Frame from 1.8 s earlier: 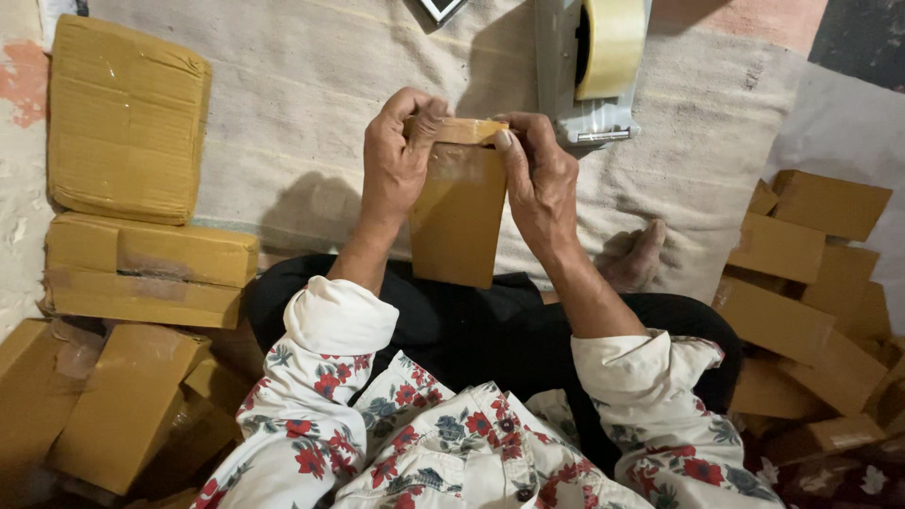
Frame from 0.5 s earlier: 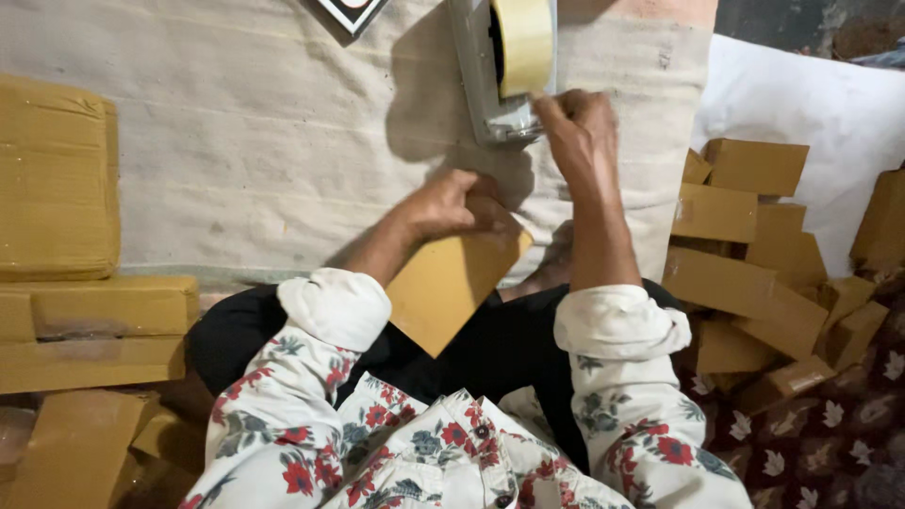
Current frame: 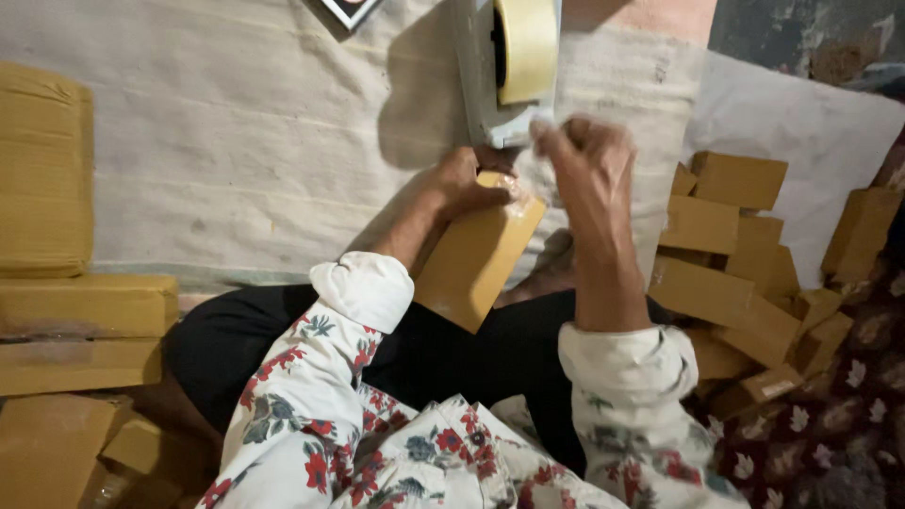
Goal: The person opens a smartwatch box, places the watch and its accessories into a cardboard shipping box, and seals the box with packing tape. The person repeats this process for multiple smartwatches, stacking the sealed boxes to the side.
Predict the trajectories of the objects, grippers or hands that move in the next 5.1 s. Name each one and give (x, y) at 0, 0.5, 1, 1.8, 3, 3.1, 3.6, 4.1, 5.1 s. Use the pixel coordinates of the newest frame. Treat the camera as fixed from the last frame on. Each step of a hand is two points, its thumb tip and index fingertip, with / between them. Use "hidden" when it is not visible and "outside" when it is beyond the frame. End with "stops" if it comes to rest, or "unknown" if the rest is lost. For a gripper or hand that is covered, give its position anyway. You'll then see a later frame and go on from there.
small brown cardboard shipping box: (478, 252) (473, 247) (417, 300) (445, 341) (387, 208) (388, 196) (383, 151) (390, 165) (387, 201)
strip of clear tape: (520, 130) (511, 187) (432, 260) (443, 299) hidden hidden hidden hidden hidden
left hand: (512, 201)/(512, 171) (504, 183)/(502, 158) (419, 264)/(386, 243) (435, 346)/(434, 326) (310, 153)/(298, 172) (310, 134)/(301, 156) (341, 113)/(323, 110) (376, 222)/(351, 113) (336, 161)/(302, 189)
right hand: (541, 131)/(547, 154) (533, 174)/(540, 194) (464, 248)/(467, 273) (442, 299)/(466, 326) (439, 189)/(451, 177) (429, 176)/(457, 153) (353, 135)/(353, 101) (410, 219)/(407, 112) (426, 175)/(457, 151)

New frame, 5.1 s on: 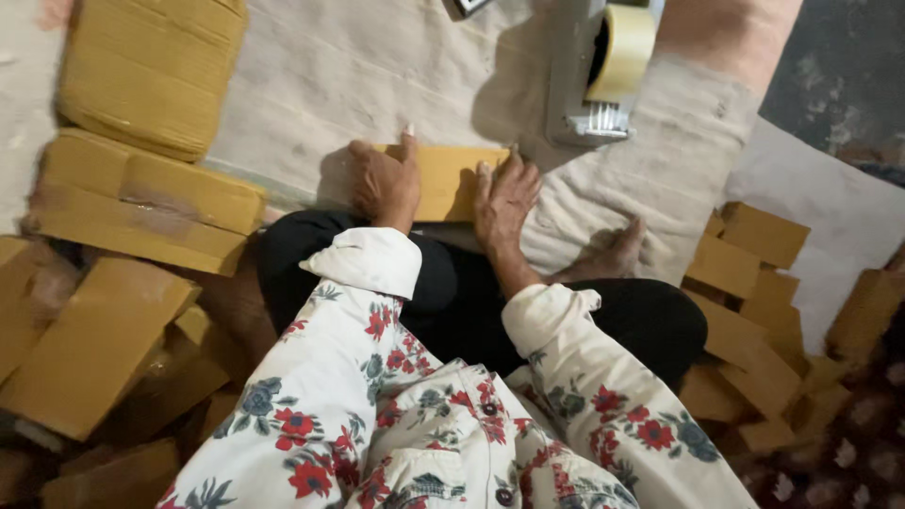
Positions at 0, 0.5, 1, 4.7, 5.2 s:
small brown cardboard shipping box: (443, 182) (494, 241) (768, 290) hidden hidden
left hand: (409, 135)/(369, 156) (427, 152)/(421, 178) (432, 246)/(413, 232) outside unknown
right hand: (484, 167)/(515, 152) (540, 224)/(552, 217) (788, 353)/(776, 342) (461, 234)/(471, 210) (449, 250)/(462, 229)

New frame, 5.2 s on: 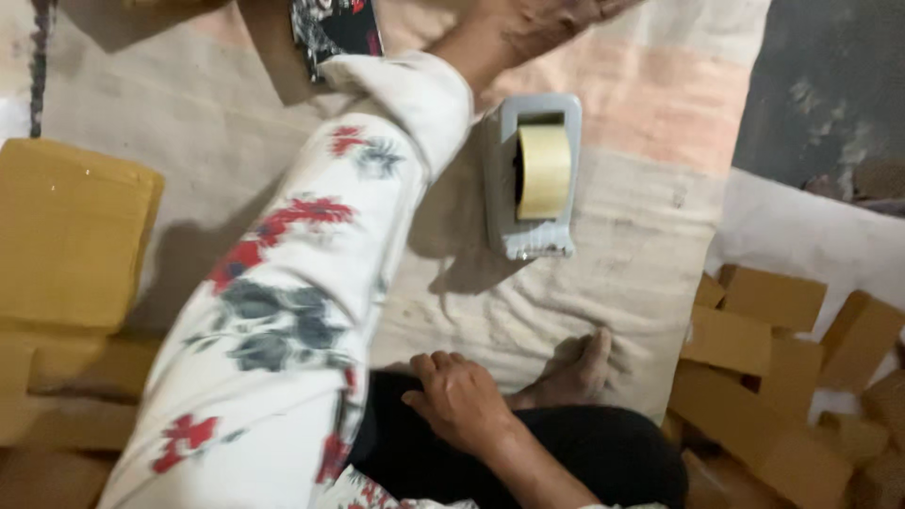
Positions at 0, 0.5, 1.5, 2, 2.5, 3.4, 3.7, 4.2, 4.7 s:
black smartwatch box: (337, 31) (398, 66) (317, 183) stops
right hand: (409, 402)/(422, 375) (475, 334)/(485, 311) (481, 294)/(498, 277) (443, 310)/(474, 265) (429, 318)/(455, 261) (593, 270)/(596, 210) (586, 225)/(557, 179) (564, 217)/(559, 176) (550, 215)/(562, 182)

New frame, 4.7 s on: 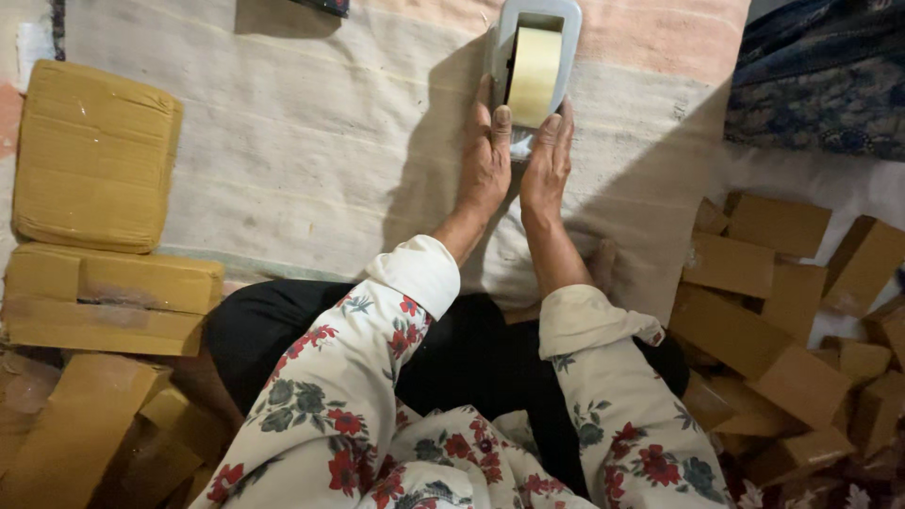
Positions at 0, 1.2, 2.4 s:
grey tape dispenser with tape roll: (532, 79) (525, 33) (522, 100)
left hand: (505, 108)/(487, 74) (489, 61)/(477, 23) (487, 147)/(477, 118)
right hand: (557, 117)/(567, 96) (556, 77)/(561, 52) (547, 150)/(555, 124)

